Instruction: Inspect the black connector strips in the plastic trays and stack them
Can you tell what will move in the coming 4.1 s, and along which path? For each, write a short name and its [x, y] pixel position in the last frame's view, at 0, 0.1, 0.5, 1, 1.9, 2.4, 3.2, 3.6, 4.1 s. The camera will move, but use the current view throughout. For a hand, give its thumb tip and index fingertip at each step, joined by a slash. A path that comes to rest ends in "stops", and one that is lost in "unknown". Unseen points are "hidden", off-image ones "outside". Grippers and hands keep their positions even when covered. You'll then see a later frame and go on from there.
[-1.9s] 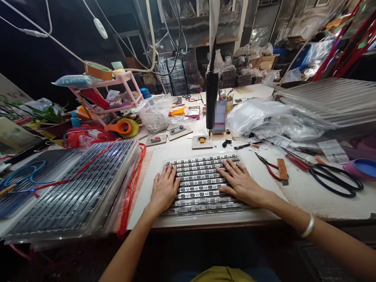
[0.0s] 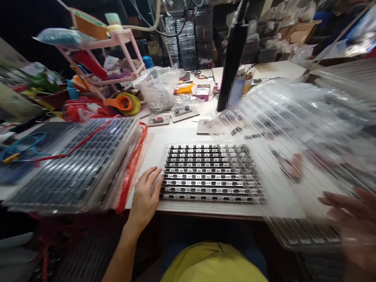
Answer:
clear tray of black connector strips: [210, 172] [209, 172] [206, 172] [221, 172] [221, 172] [221, 172] [216, 175] [213, 172] [210, 181]
clear ribbed plastic tray cover: [308, 162] [320, 160] [358, 168] [362, 171] outside [339, 168] [216, 174] [213, 172] [210, 182]
left hand: [162, 179]/[163, 168] [167, 180]/[163, 166] [170, 181]/[164, 164] [228, 169]/[228, 166] [245, 149]/[246, 149] [242, 118]/[245, 129] [156, 188]/[154, 176] [162, 179]/[159, 163] [157, 192]/[165, 174]

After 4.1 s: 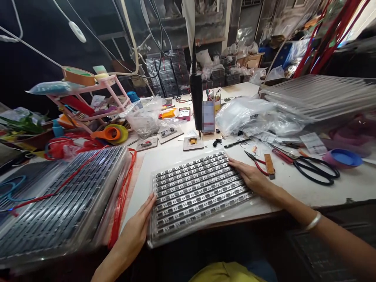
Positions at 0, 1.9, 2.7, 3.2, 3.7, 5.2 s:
clear tray cover with green sticker: hidden [192, 193] [200, 190] [146, 191] [76, 192] [76, 192]
right hand: [239, 169]/[227, 163] [229, 183]/[226, 169] [237, 185]/[232, 174] [249, 180]/[243, 165] [248, 180]/[242, 174] [239, 179]/[238, 169]

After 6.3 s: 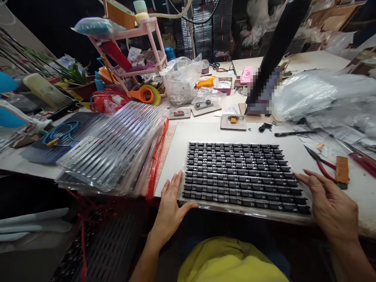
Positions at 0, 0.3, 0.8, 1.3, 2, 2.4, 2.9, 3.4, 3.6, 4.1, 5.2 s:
clear tray of black connector strips: [241, 175] [239, 171] [240, 170] [242, 169] [244, 168] [248, 168] [244, 164] stops
small orange-brown block tool: [342, 171] [342, 171] [342, 171] [342, 171] [342, 171] [342, 171] [335, 157] [296, 129] [265, 138] [253, 155] [252, 158]
left hand: [195, 201]/[182, 172] [194, 193]/[184, 170] [196, 192]/[188, 169] [197, 190]/[187, 168] [196, 187]/[187, 166] [197, 190]/[190, 168] unknown
right hand: [309, 177]/[304, 170] [298, 180]/[296, 167] [307, 178]/[300, 170] [313, 179]/[306, 172] [305, 179]/[302, 172] [309, 181]/[302, 173] [342, 153]/[343, 159] [298, 135]/[299, 127] [263, 140]/[257, 124] [254, 155]/[245, 136] [251, 160]/[242, 140]

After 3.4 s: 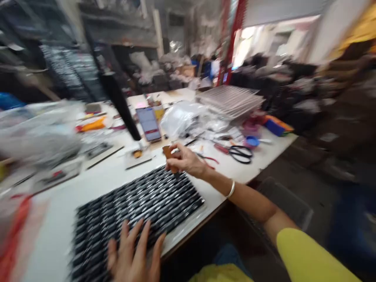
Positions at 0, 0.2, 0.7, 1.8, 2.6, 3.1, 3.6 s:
small orange-brown block tool: [169, 155] [154, 171] [153, 191] [153, 195] [153, 195] [154, 190] [171, 154]
left hand: [158, 237]/[152, 220] [157, 235]/[150, 223] [165, 233]/[155, 218] [165, 233]/[157, 218] [165, 234]/[157, 218] [165, 234]/[157, 218] [155, 248]/[132, 220]
right hand: [167, 161]/[170, 153] [147, 178]/[142, 162] [146, 195]/[139, 176] [146, 201]/[136, 183] [145, 200]/[137, 182] [146, 192]/[140, 174] [167, 155]/[164, 143]

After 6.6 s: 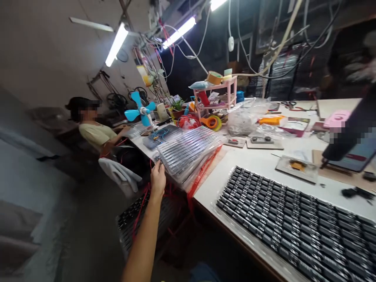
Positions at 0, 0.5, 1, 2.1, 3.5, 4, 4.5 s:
clear tray of black connector strips: [291, 219] [291, 219] [291, 219] [279, 215] outside hidden hidden
clear tray cover with green sticker: [189, 149] [200, 146] [211, 145] [279, 214] outside hidden hidden
left hand: [160, 164]/[160, 160] [178, 167]/[178, 167] [213, 159]/[214, 154] [232, 177]/[232, 169] unknown

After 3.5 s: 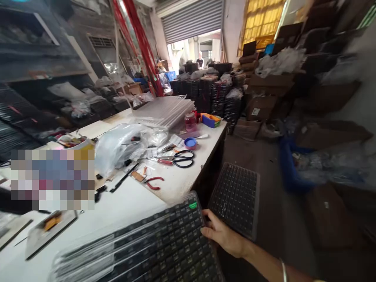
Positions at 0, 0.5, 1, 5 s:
clear tray of black connector strips: [147, 251] [229, 222] [237, 195] hidden
clear tray cover with green sticker: [147, 249] [229, 221] [237, 194] hidden
right hand: [203, 230]/[198, 221] [238, 179]/[236, 178] [242, 168]/[243, 164] unknown

